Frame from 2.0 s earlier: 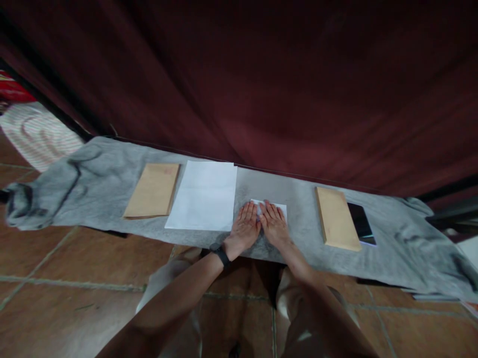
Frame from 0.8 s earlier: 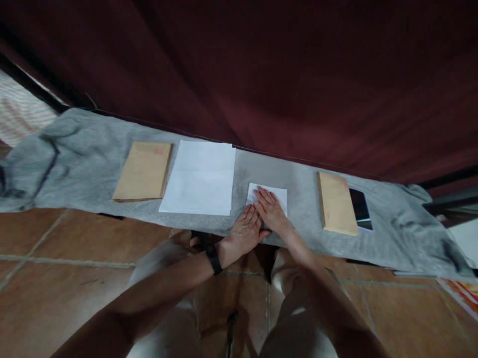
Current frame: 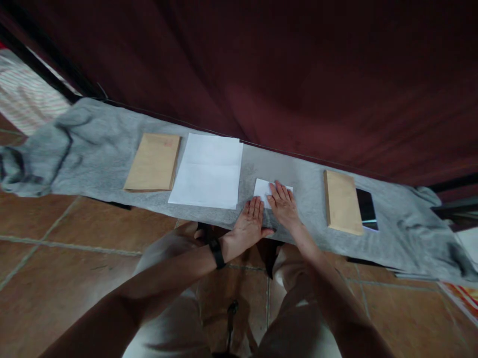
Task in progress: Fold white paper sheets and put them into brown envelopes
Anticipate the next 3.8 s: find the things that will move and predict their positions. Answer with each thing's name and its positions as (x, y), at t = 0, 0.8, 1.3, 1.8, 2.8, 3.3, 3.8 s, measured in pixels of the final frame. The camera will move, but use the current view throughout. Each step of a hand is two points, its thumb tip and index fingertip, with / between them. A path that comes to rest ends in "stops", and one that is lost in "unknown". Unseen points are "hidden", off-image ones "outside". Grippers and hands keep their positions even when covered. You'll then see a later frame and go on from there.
folded white paper: (273, 196) (271, 195) (274, 195) (275, 196) (283, 197) stops
brown envelope: (153, 162) (153, 162) (153, 162) (152, 160) (213, 162) (245, 163) (250, 175)
left hand: (271, 230)/(264, 205) (267, 220)/(255, 201) (269, 218)/(267, 202) (178, 166)/(148, 153) unknown
right hand: (270, 199)/(271, 186) (284, 199)/(291, 189) (269, 196)/(268, 184) (263, 198)/(264, 186) (265, 189)/(262, 182) (267, 187)/(264, 185) (272, 186)/(270, 187)

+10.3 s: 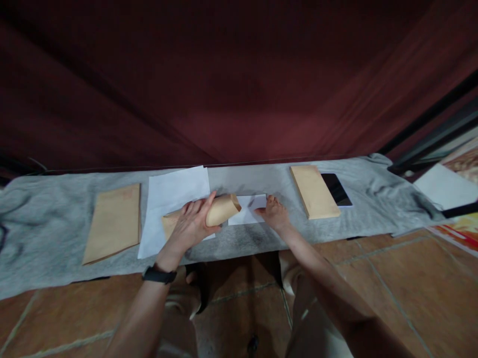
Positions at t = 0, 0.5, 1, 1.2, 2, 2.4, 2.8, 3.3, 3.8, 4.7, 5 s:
folded white paper: (247, 210) (247, 209) (246, 209) (244, 210) (259, 187) (253, 200) (251, 202) (250, 205) (248, 201) hidden hidden
brown envelope: (202, 216) (199, 215) (198, 215) (197, 215) (197, 214) (198, 215) (201, 216) (206, 216) (214, 217) (216, 209) (225, 195)
left hand: (217, 226)/(213, 192) (216, 225)/(212, 192) (214, 224)/(210, 192) (213, 223)/(210, 192) (214, 224)/(212, 192) (216, 224)/(214, 194) (220, 226)/(218, 196) (224, 228)/(223, 196) (231, 229)/(229, 197) (231, 222)/(236, 198) (234, 218)/(228, 193)
right hand: (256, 210)/(266, 201) (259, 209)/(264, 202) (258, 211)/(263, 204) (257, 210)/(262, 203) (276, 188)/(273, 186) (271, 197)/(266, 197) (265, 201)/(263, 204) (255, 199)/(254, 207) (243, 210)/(242, 217) (247, 202)/(250, 196) (258, 194)/(257, 197)

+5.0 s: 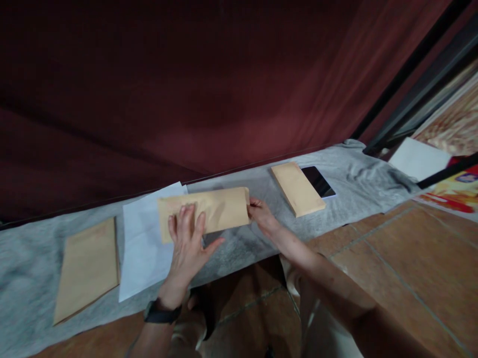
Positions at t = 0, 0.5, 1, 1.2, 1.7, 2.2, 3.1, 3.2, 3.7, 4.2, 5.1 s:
brown envelope: (205, 213) (226, 198) (222, 203) (221, 204) (221, 204) (231, 212) stops
left hand: (219, 235)/(204, 211) (224, 229)/(216, 215) (228, 224)/(209, 213) (227, 224)/(208, 212) (227, 225)/(206, 212) (226, 235)/(213, 214) (229, 200)/(230, 188) (231, 197)/(232, 186) (237, 212)/(239, 199) (247, 242)/(251, 229) (259, 265)/(253, 235)
right hand: (239, 204)/(240, 208) (249, 205)/(250, 204) (238, 217)/(238, 214) (240, 216)/(239, 217) (238, 220)/(239, 221) (248, 212)/(245, 207) (233, 225)/(228, 213) (236, 222)/(228, 214) (248, 207)/(241, 208) (245, 214)/(237, 210) (221, 210)/(216, 201)

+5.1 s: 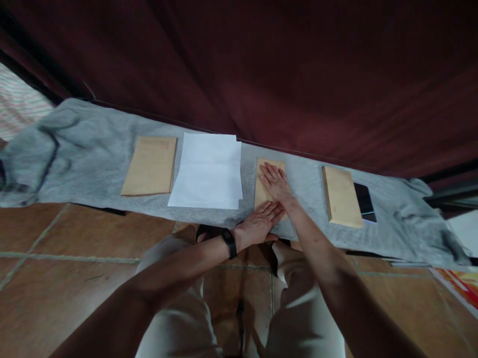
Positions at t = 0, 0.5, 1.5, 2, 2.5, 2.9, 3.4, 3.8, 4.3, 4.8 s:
left hand: (278, 238)/(285, 213) (278, 242)/(282, 217) (270, 180)/(274, 171) (276, 173)/(278, 165) (276, 192)/(284, 183) (276, 216)/(281, 205) (271, 218)/(279, 213) stops
right hand: (262, 178)/(260, 168) (264, 197)/(258, 186) (270, 202)/(264, 201) (273, 202)/(268, 204) (275, 200)/(275, 205) (281, 184)/(274, 182) (279, 194)/(272, 189) (278, 194)/(272, 190) (276, 194)/(271, 192) (263, 176)/(260, 167)

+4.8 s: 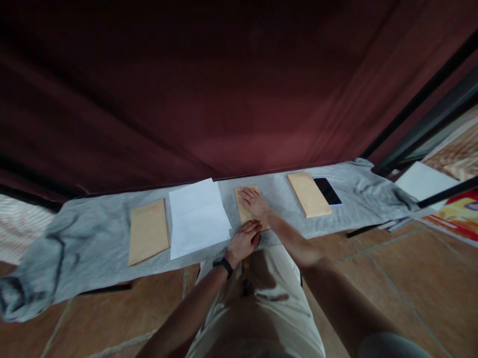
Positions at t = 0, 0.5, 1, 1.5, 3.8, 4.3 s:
left hand: (258, 236)/(265, 228) (256, 238)/(263, 233) (253, 220)/(257, 211) (255, 230)/(259, 222) (248, 218)/(244, 209) (249, 202)/(245, 192)
right hand: (243, 202)/(238, 196) (253, 226)/(245, 219) (261, 235)/(253, 228) (261, 231)/(256, 229) (272, 223)/(274, 219) (271, 222)/(272, 221)

